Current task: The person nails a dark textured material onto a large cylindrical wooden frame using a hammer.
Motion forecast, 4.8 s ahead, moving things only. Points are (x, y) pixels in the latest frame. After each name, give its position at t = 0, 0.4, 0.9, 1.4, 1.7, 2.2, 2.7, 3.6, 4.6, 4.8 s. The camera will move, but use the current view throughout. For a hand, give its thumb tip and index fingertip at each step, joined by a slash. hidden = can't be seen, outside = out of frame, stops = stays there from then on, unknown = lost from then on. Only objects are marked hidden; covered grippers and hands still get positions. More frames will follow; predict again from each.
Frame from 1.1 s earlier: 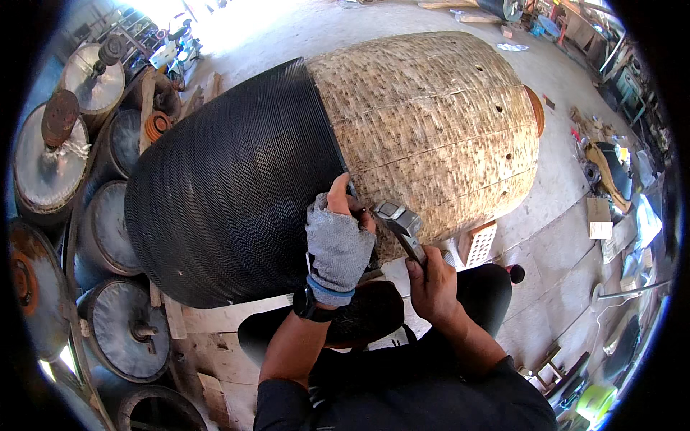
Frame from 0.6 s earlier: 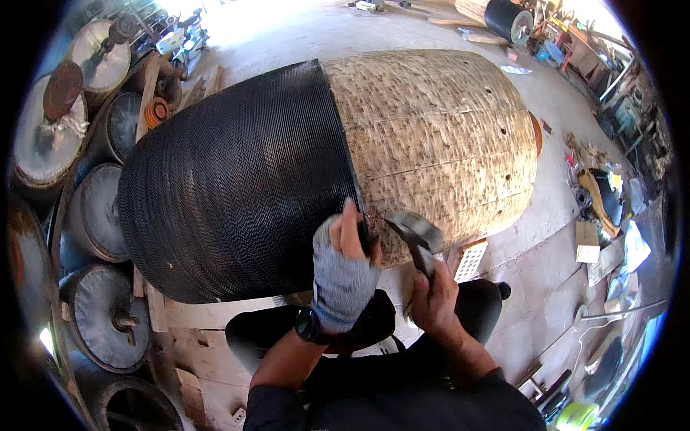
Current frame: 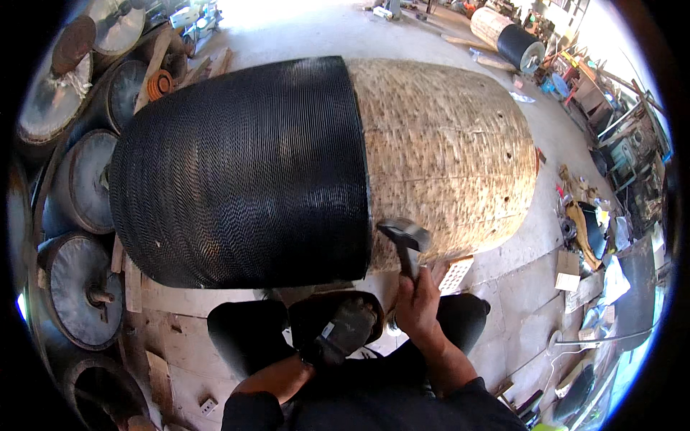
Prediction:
steel-headed hammer: (406, 247) (428, 260) (432, 256) (411, 249) (411, 247) (426, 261) (428, 308) (408, 277) (401, 261) (399, 262)
left hand: (369, 317)/(367, 309) (372, 321)/(373, 307) (361, 287)/(366, 273) (319, 208)/(321, 188) (316, 200)/(317, 178) (307, 199)/(312, 182) (315, 182)/(321, 167) (311, 184)/(321, 165) (378, 255)/(378, 215) (381, 258)/(378, 216)
right hand: (405, 275)/(411, 275) (413, 284)/(413, 277) (413, 280)/(415, 279) (414, 281)/(415, 275) (407, 277)/(414, 271) (412, 281)/(422, 271) (412, 325)/(425, 317) (396, 312)/(401, 310) (397, 299)/(407, 292) (398, 299)/(408, 291)

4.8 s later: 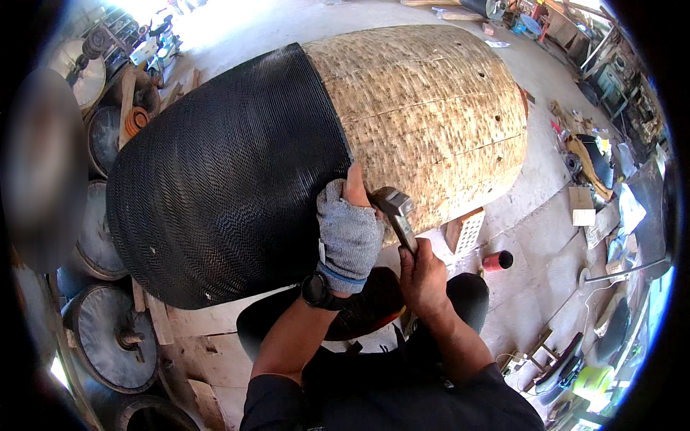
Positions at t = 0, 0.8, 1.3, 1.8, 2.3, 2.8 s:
steel-headed hammer: (398, 217) (457, 252) (405, 223) (471, 255) (419, 228) (402, 226)
left hand: (375, 215)/(357, 168) (380, 308)/(380, 298) (364, 266)/(359, 254) (321, 197)/(317, 181) (316, 194)/(318, 175) (302, 177)/(303, 161)
right hand: (406, 256)/(415, 245) (416, 262)/(416, 254) (410, 257)/(409, 257) (424, 262)/(425, 258) (415, 259)/(418, 253) (411, 263)/(418, 256)

